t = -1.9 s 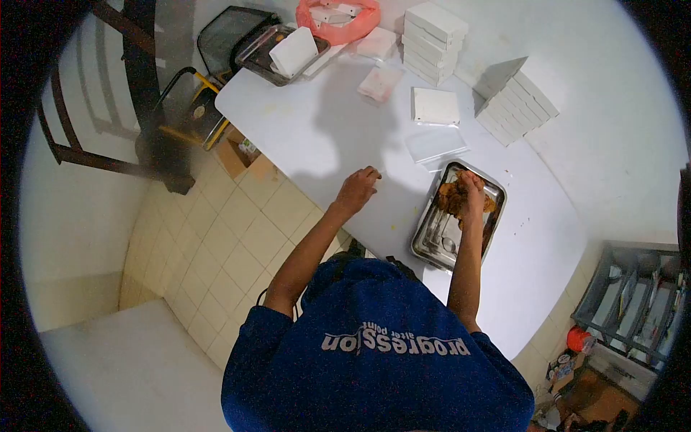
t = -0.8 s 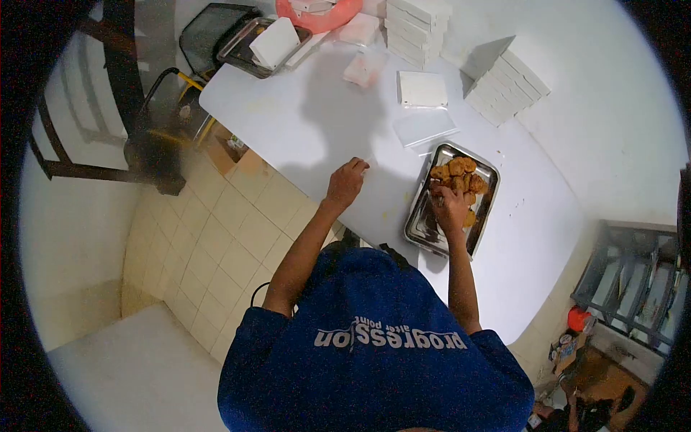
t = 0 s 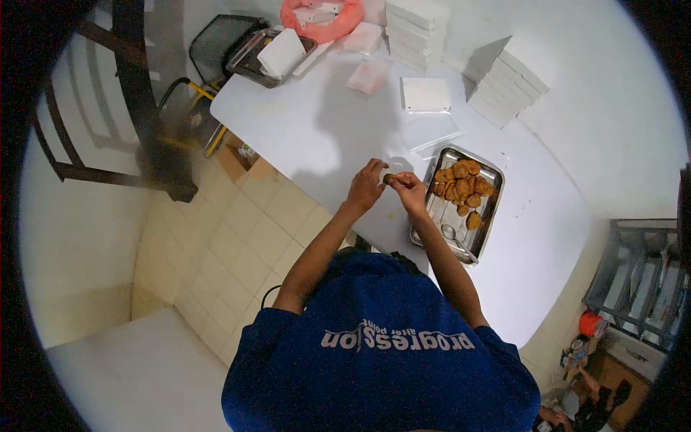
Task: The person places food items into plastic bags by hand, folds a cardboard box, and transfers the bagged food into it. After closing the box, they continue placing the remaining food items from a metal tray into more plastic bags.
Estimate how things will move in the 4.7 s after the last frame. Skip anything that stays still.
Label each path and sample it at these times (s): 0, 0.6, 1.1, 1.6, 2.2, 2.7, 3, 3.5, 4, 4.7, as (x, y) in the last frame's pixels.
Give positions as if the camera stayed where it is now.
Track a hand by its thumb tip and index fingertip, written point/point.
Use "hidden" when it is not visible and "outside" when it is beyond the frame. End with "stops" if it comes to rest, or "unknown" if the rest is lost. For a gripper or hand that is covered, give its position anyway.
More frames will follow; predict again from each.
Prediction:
clear plastic bag: (383, 175) (378, 171) (375, 166) (378, 167) (369, 185) (348, 181) (347, 188) (347, 190) (344, 185) (343, 172)
brown fried food pieces: (391, 178) (381, 171) (376, 174) (373, 168) (371, 177) (350, 172) (341, 173) (342, 177) (340, 175) (334, 160)
left hand: (384, 182)/(386, 165) (381, 176)/(380, 160) (374, 173)/(377, 153) (374, 170)/(379, 152) (358, 180)/(357, 177) (345, 171)/(348, 167) (337, 171)/(338, 168) (336, 173)/(339, 171) (343, 175)/(341, 171) (331, 160)/(335, 155)
right hand: (390, 178)/(396, 173) (381, 165)/(390, 162) (387, 159)/(391, 152) (399, 157)/(389, 164) (386, 156)/(373, 154) (359, 155)/(351, 146) (350, 170)/(355, 161) (351, 173)/(355, 177) (346, 167)/(349, 173) (352, 166)/(354, 170)

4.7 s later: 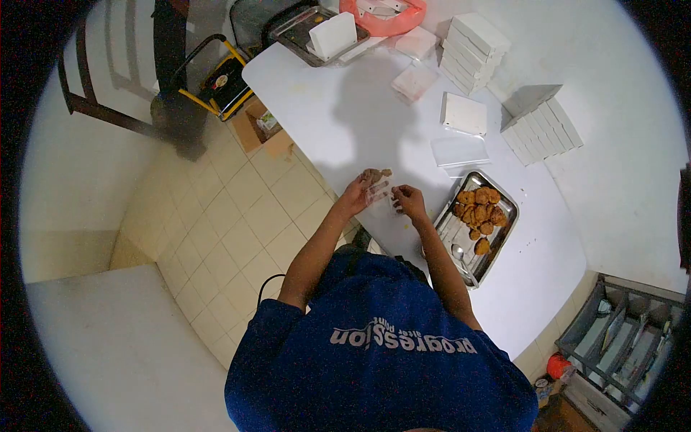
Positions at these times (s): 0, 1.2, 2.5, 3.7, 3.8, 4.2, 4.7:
brown fried food pieces: (375, 175) (371, 180) (377, 192) (378, 208) (379, 201) (381, 197) (385, 192)
left hand: (373, 175)/(377, 171) (360, 180)/(360, 182) (374, 179)/(384, 177) (376, 179)/(389, 181) (376, 177)/(387, 177) (372, 167)/(380, 169) (374, 170)/(379, 173)
right hand: (391, 186)/(391, 189) (384, 196)/(373, 210) (395, 188)/(389, 194) (403, 176)/(398, 175) (403, 175)/(397, 175) (400, 175)/(394, 169) (401, 173)/(398, 173)

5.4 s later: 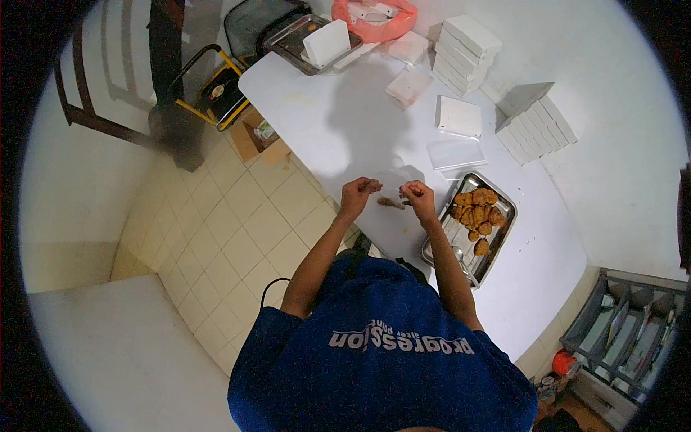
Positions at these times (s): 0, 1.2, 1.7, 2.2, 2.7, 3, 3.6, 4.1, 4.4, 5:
clear plastic bag: (390, 194) (376, 188) (373, 181) (368, 174) (365, 164) (365, 168) (365, 167) (369, 172) (382, 186) (390, 202)
brown fried food pieces: (389, 202) (373, 192) (366, 188) (366, 185) (366, 175) (366, 175) (367, 173) (371, 185) (383, 198) (388, 211)
left hand: (375, 179)/(377, 182) (355, 178)/(360, 178) (351, 177)/(355, 177) (351, 166)/(356, 167) (349, 160)/(352, 159) (348, 161)/(349, 158) (353, 164)/(353, 161) (351, 164)/(355, 159) (362, 176)/(365, 177) (371, 193)/(375, 189)
right hand: (403, 185)/(402, 186) (398, 177)/(392, 186) (385, 170)/(383, 169) (379, 166)/(377, 161) (377, 158)/(373, 158) (377, 159)/(373, 157) (377, 158)/(372, 157) (381, 157)/(376, 158) (394, 168)/(389, 170) (403, 186)/(400, 186)

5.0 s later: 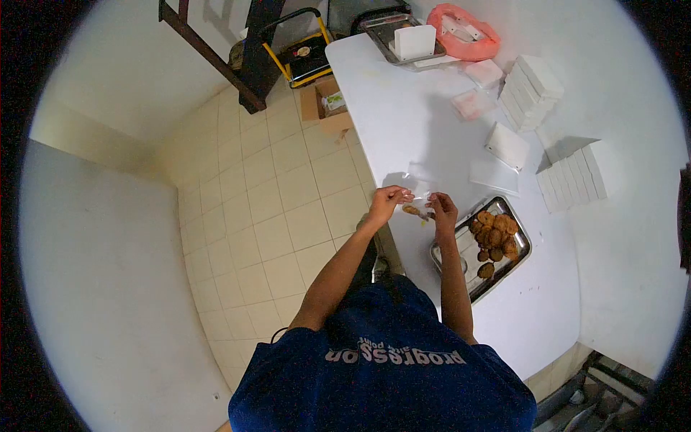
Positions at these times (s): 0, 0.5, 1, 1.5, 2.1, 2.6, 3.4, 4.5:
clear plastic bag: (418, 203) (413, 206) (414, 205) (419, 197) (429, 176) (444, 175) (450, 200) (484, 222)
brown fried food pieces: (413, 211) (407, 212) (409, 213) (412, 204) (421, 182) (436, 180) hidden (487, 224)
left hand: (404, 189)/(409, 188) (399, 194)/(403, 192) (398, 190)/(403, 192) (405, 180)/(411, 182) (424, 155)/(427, 160) (443, 156)/(447, 160) (448, 203)/(450, 203) (481, 215)/(485, 212)
right hand: (434, 193)/(431, 193) (427, 197)/(427, 190) (426, 199)/(427, 195) (436, 192)/(435, 192) (443, 177)/(443, 177) (452, 177)/(452, 178) (456, 190)/(455, 189) (493, 209)/(492, 205)

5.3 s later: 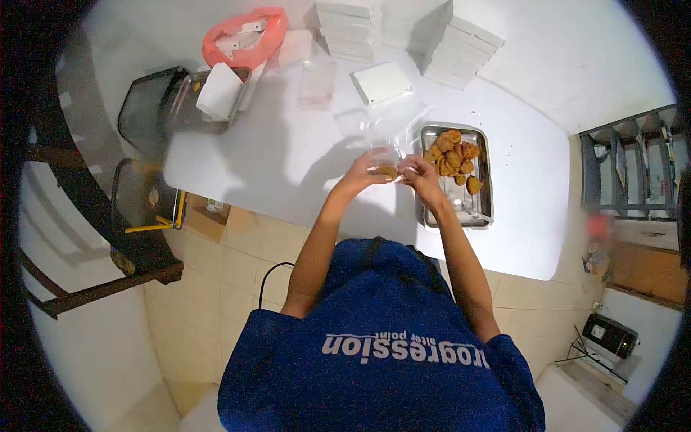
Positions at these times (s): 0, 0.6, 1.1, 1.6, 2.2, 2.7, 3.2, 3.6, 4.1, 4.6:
clear plastic bag: (388, 147) (397, 140) (398, 167) (399, 174) (391, 169) (389, 161) (391, 166) (384, 150) (381, 141) (391, 148)
brown fried food pieces: (387, 171) (394, 165) (395, 185) (397, 184) (390, 176) (388, 174) (386, 179) (383, 169) (381, 162) (385, 171)
left hand: (389, 171)/(385, 146) (394, 159)/(395, 147) (380, 150)/(386, 146) (389, 169)/(388, 162) (377, 159)/(377, 159) (367, 161)/(373, 162) (386, 164)/(385, 152) (386, 170)/(380, 150) (388, 166)/(383, 144) (386, 166)/(381, 152)
right hand: (403, 168)/(402, 156) (415, 142)/(407, 138) (422, 153)/(410, 149) (416, 164)/(412, 158) (404, 160)/(400, 159) (412, 155)/(407, 156) (415, 157)/(408, 147) (406, 158)/(407, 126) (394, 147)/(393, 137) (407, 113)/(405, 114)

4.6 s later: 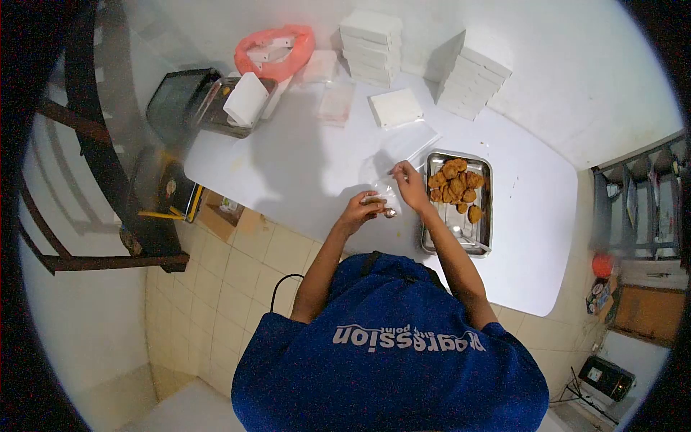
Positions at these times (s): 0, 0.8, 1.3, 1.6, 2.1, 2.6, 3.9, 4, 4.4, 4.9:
clear plastic bag: (384, 191) (377, 187) (363, 187) (367, 187) (371, 202) (373, 209) (371, 218) stops
brown fried food pieces: (380, 206) (372, 201) (366, 190) (363, 183) (367, 204) (370, 208) (366, 206) stops
left hand: (381, 203)/(379, 192) (368, 181)/(375, 178) (344, 179)/(369, 173) (351, 182)/(366, 169) (359, 195)/(367, 188) (362, 196)/(353, 193) (357, 214)/(351, 206) (358, 215)/(355, 209) (360, 218)/(358, 210) (353, 211)/(351, 207)
right hand: (395, 169)/(395, 169) (396, 162)/(395, 164) (359, 189)/(362, 185) (401, 178)/(403, 176) (387, 192)/(387, 194) (388, 195)/(392, 195) (386, 202)/(388, 196) (385, 203)/(386, 198) (386, 209)/(386, 199) (382, 208)/(381, 204)

